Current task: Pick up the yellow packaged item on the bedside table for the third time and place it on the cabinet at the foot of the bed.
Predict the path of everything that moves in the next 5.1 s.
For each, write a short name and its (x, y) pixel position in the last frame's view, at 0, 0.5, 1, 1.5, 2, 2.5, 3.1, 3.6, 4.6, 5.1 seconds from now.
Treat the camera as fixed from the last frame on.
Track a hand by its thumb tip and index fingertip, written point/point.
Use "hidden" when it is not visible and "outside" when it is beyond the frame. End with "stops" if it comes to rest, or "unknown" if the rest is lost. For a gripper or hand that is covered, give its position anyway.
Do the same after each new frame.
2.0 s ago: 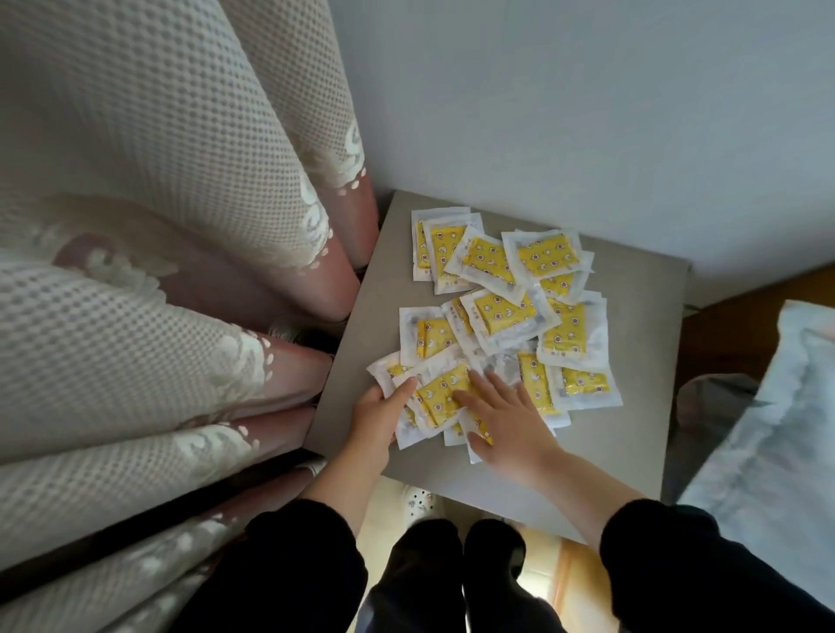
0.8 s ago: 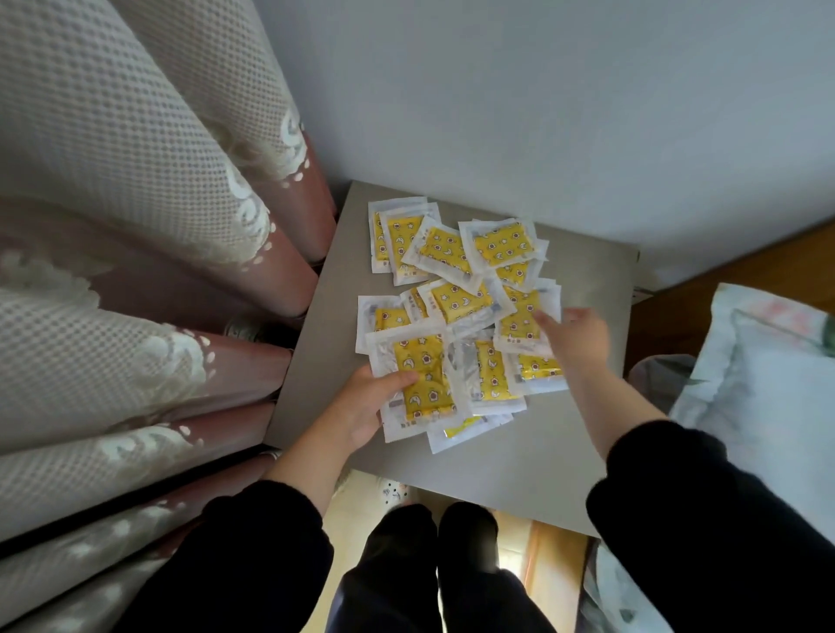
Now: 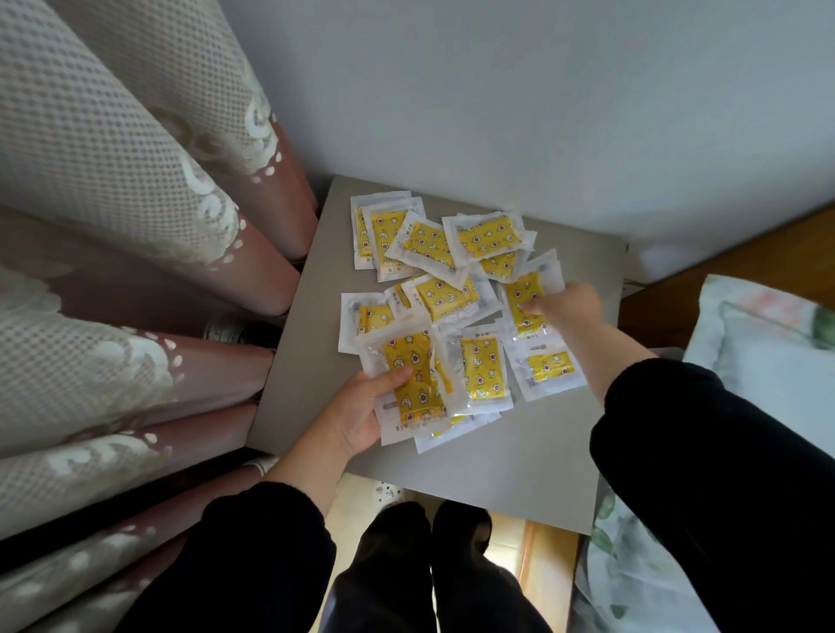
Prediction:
bunch of yellow packets: (412, 376) (443, 385) (449, 401) (460, 410) (508, 487) outside outside hidden hidden hidden
bunch of yellow packets: (530, 300) (569, 340) (529, 352) (537, 369) (616, 507) outside outside hidden hidden hidden
left hand: (413, 377)/(422, 361) (449, 384)/(448, 369) (456, 399)/(449, 383) (465, 409)/(458, 394) (523, 492)/(513, 466) outside outside unknown
right hand: (522, 305)/(546, 301) (558, 343)/(575, 342) (525, 353)/(558, 343) (529, 372)/(559, 368) (615, 532)/(607, 500) outside outside unknown

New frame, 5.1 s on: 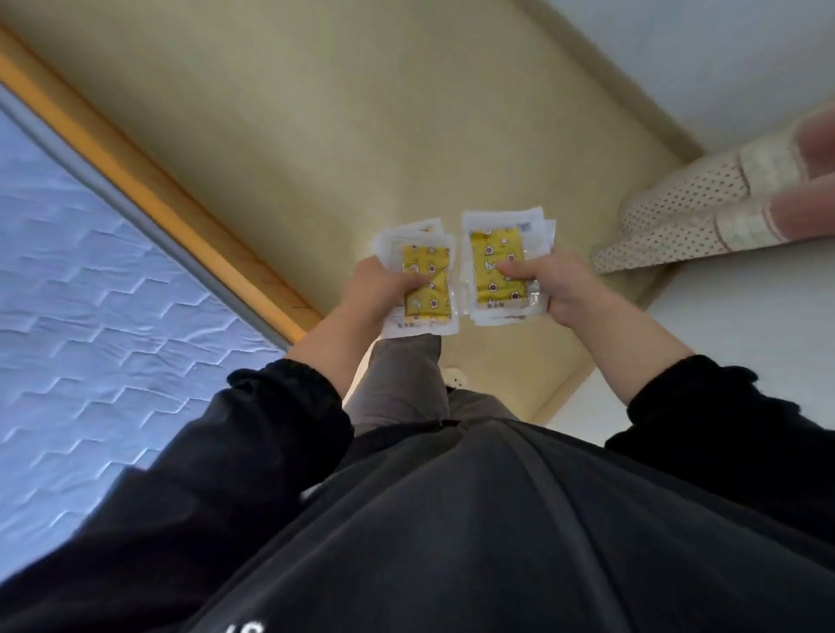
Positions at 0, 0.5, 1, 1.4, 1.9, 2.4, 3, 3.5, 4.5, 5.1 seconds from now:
bunch of yellow packets: (421, 279) (292, 45) outside outside outside outside outside outside outside outside
bunch of yellow packets: (504, 266) (366, 4) outside outside outside outside outside outside outside outside
left hand: (431, 284)/(423, 272) (301, 49)/(291, 40) outside outside outside outside outside outside outside outside
right hand: (493, 273)/(498, 256) (355, 7)/outside outside outside outside outside outside outside outside outside

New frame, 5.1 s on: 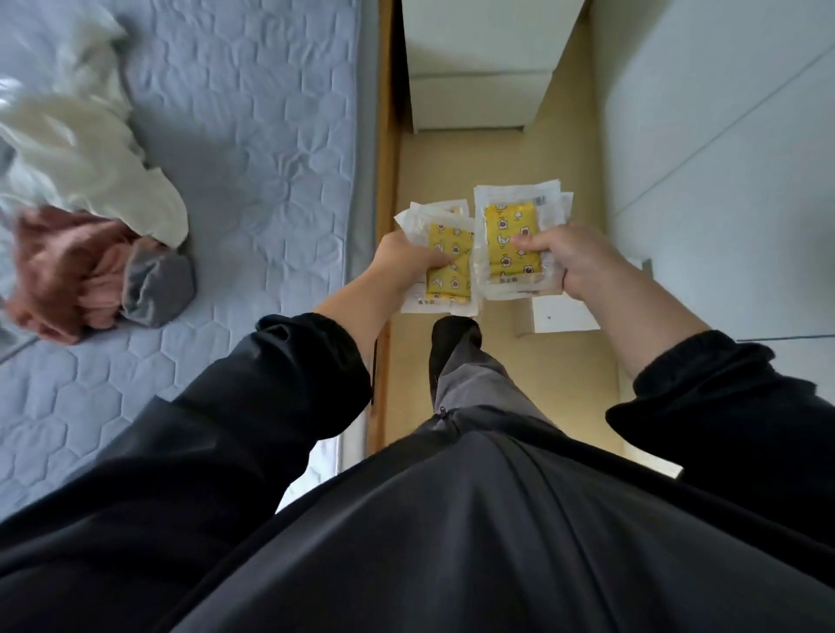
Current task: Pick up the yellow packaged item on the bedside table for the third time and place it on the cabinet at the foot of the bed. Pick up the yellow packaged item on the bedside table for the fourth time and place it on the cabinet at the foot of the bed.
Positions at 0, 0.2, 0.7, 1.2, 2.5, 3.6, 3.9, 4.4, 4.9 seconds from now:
bunch of yellow packets: (444, 260) (484, 59) outside outside outside outside outside outside hidden
bunch of yellow packets: (517, 240) outside outside outside outside outside outside outside hidden
left hand: (454, 256)/(440, 247) (477, 116)/(467, 108) outside outside outside outside outside outside outside
right hand: (502, 242)/(511, 236) (524, 102)/(534, 101) outside outside outside outside outside outside outside

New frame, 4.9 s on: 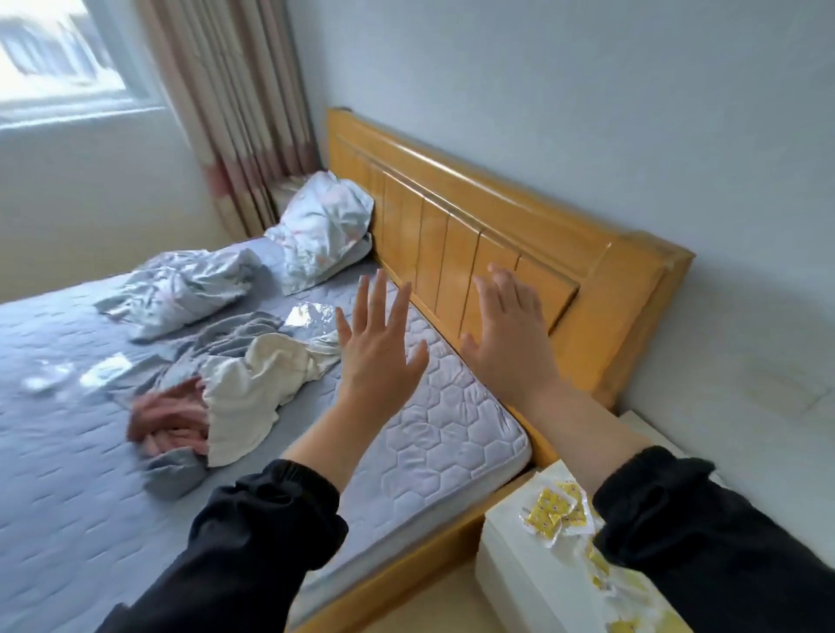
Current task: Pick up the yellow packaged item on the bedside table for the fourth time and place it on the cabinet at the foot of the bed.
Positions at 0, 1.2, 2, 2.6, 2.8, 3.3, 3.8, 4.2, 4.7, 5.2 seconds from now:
left hand: (423, 336)/(403, 277) outside unknown
right hand: (465, 331)/(477, 280) outside unknown

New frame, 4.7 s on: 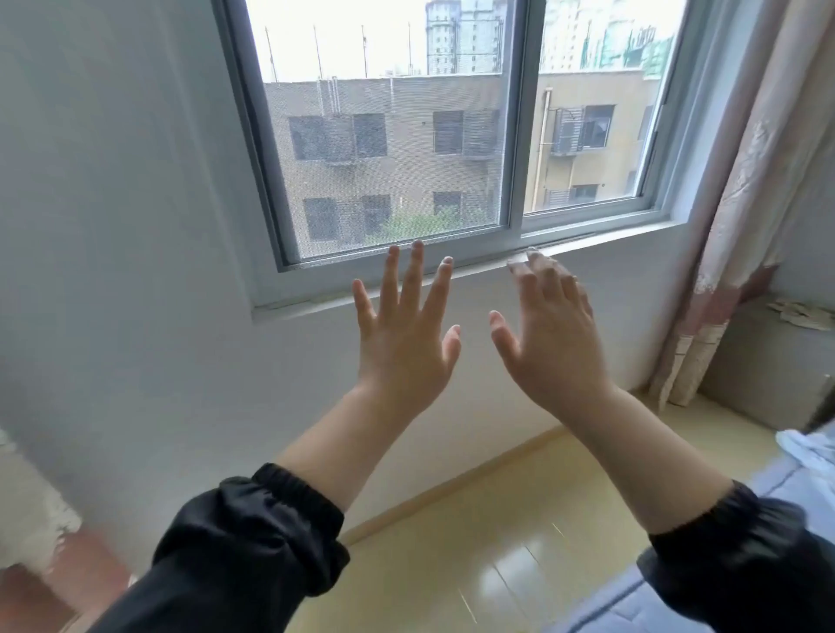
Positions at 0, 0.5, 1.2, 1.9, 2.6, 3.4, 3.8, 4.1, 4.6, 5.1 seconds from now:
bunch of yellow packets: hidden hidden hidden hidden hidden (801, 304) (791, 320) (795, 320) (791, 317) (791, 312)
bunch of yellow packets: hidden hidden hidden hidden hidden (821, 311) (817, 324) (823, 326) (803, 326) (829, 325)
left hand: (457, 322)/(443, 250) (527, 235)/(527, 195) (638, 216)/(642, 192) (794, 235)/(800, 217) outside (799, 303)/(788, 296) (793, 319)/(779, 320) (797, 322)/(797, 321) (796, 321)/(794, 318) (789, 310)/(784, 311)
right hand: (496, 313)/(517, 268) (546, 232)/(563, 214) (650, 218)/(667, 209) (817, 226)/outside outside (823, 305)/(831, 307) (811, 325)/(827, 329) (825, 330)/(828, 329) (807, 326)/(804, 325) outside

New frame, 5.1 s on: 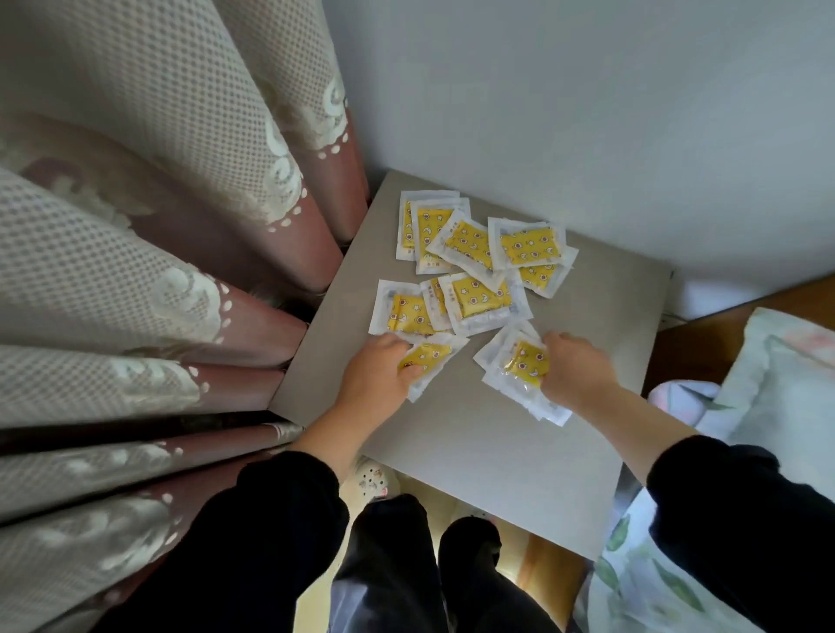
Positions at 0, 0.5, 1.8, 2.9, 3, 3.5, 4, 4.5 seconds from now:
bunch of yellow packets: (428, 359) (429, 342) (402, 366) (468, 336) (471, 335) (468, 338) (464, 384) (497, 408)
bunch of yellow packets: (524, 369) (524, 370) (498, 360) (529, 385) (527, 385) (528, 379) (548, 405) (607, 436)
left hand: (419, 361)/(412, 349) (421, 337)/(419, 309) (404, 366)/(414, 350) (478, 331)/(461, 321) (482, 327)/(466, 316) (470, 333)/(458, 339) (474, 379)/(438, 323) (509, 402)/(504, 394)
right hand: (553, 373)/(545, 350) (510, 378)/(545, 349) (499, 351)/(472, 311) (544, 386)/(543, 368) (542, 385)/(542, 368) (540, 383)/(548, 342) (539, 407)/(557, 388) (576, 431)/(596, 416)

